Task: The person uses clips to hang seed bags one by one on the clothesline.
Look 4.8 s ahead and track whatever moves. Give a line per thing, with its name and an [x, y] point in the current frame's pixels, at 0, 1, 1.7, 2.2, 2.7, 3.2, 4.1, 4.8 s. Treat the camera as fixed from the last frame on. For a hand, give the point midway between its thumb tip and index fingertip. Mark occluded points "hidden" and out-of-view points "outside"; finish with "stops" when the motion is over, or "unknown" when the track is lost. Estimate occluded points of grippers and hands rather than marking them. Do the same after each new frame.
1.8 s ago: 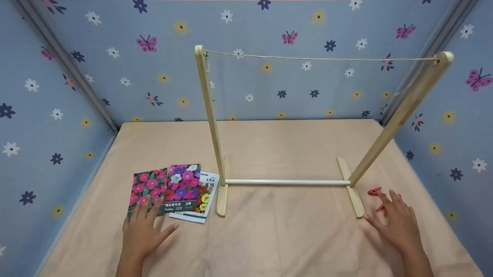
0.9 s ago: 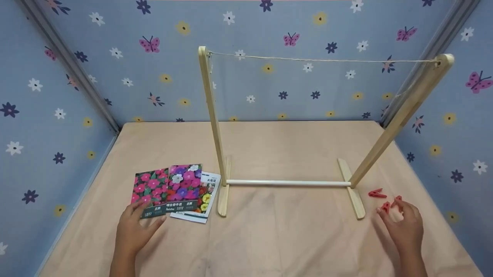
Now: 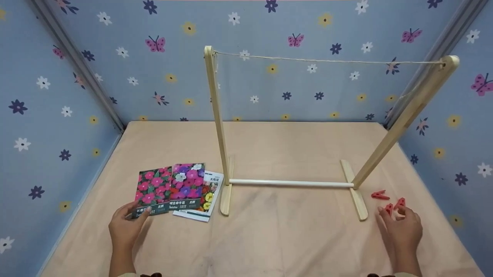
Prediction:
pink flower seed bag: [153, 191] [153, 191] [153, 190] [153, 190] [150, 190] [146, 188] [144, 182] [163, 179]
red clip: [388, 209] [388, 209] [388, 208] [388, 206] [390, 201] [388, 195] [392, 194] [387, 192]
left hand: [139, 200] [135, 198] [138, 200] [137, 198] [131, 199] [128, 198] [131, 193] [152, 189]
right hand: [384, 204] [377, 204] [379, 207] [380, 204] [383, 198] [385, 194] [390, 194] [384, 193]

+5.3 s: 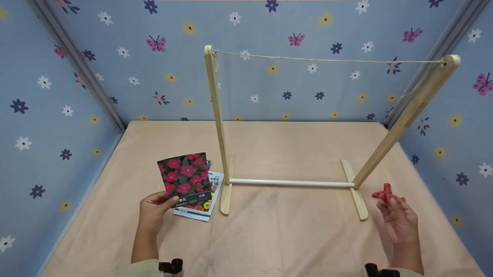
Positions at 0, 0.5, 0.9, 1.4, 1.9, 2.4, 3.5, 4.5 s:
pink flower seed bag: [186, 179] [206, 176] [222, 173] [235, 170] [245, 164] [261, 160] [303, 152] [335, 133]
red clip: [387, 192] [383, 191] [380, 189] [384, 183] [388, 175] [388, 164] [404, 135] [420, 100]
left hand: [172, 192] [188, 189] [201, 186] [212, 180] [221, 174] [236, 169] [271, 160] [301, 143]
right hand: [383, 191] [379, 191] [376, 189] [378, 184] [382, 173] [386, 161] [407, 129] [425, 97]

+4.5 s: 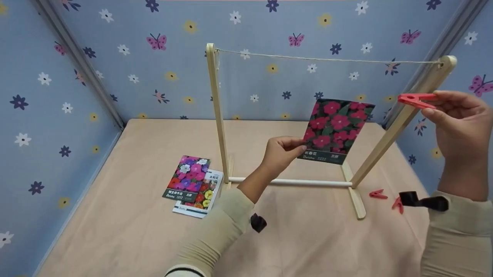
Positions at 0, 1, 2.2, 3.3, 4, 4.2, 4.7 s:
pink flower seed bag: [334, 132] [359, 109] [364, 103] stops
red clip: [418, 100] [419, 66] [405, 64] [402, 67] stops
left hand: [300, 141] [323, 123] [328, 116] [327, 116] [324, 120] [324, 121] [318, 122]
right hand: [422, 97] [430, 60] [411, 52] [407, 52] [414, 66] [409, 78] [398, 102]

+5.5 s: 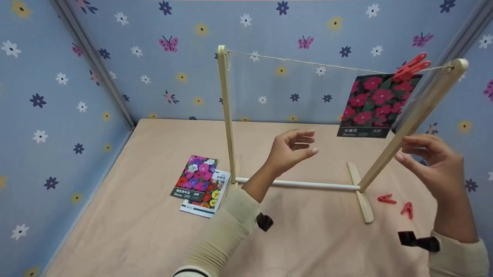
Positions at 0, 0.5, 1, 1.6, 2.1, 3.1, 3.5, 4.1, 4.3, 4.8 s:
left hand: [309, 138] [293, 151] [280, 162] [258, 171] [236, 172] [195, 171] [183, 171] [171, 175] [168, 178] [167, 182]
right hand: [394, 144] [387, 163] [379, 175] [376, 180] [379, 183] [393, 188] [399, 190] [404, 197] [405, 199] [416, 209]

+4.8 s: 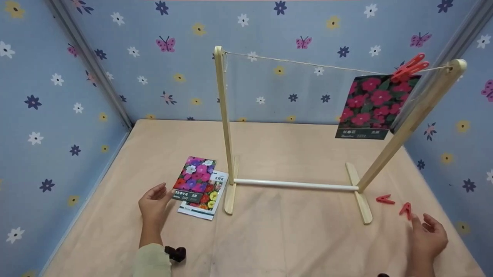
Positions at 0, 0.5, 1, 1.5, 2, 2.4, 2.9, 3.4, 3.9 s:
left hand: [165, 183] [171, 186] [171, 188] [171, 186] [174, 187] [171, 187] [164, 187] stops
right hand: [414, 210] [402, 207] [398, 210] [399, 211] [400, 211] [400, 211] [402, 212] [407, 209] [409, 208]

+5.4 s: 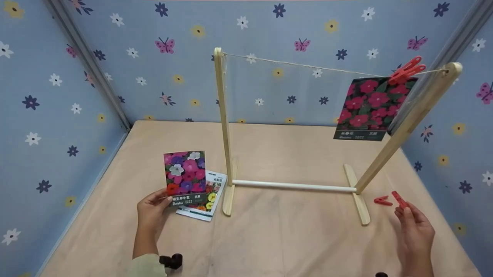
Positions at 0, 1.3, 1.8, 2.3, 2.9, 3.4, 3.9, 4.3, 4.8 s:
purple mixed petunia seed bag: [186, 178] [213, 181] [222, 178] [231, 174] [243, 166] [251, 160] [260, 151] [267, 143] [276, 134]
red clip: [401, 201] [382, 194] [375, 190] [368, 184] [358, 181] [354, 173] [352, 161] [355, 146] [354, 125]
left hand: [166, 189] [188, 188] [196, 185] [204, 181] [216, 173] [223, 167] [230, 158] [237, 151] [245, 143]
right hand: [399, 199] [379, 195] [373, 190] [367, 185] [357, 180] [355, 172] [354, 160] [357, 146] [358, 125]

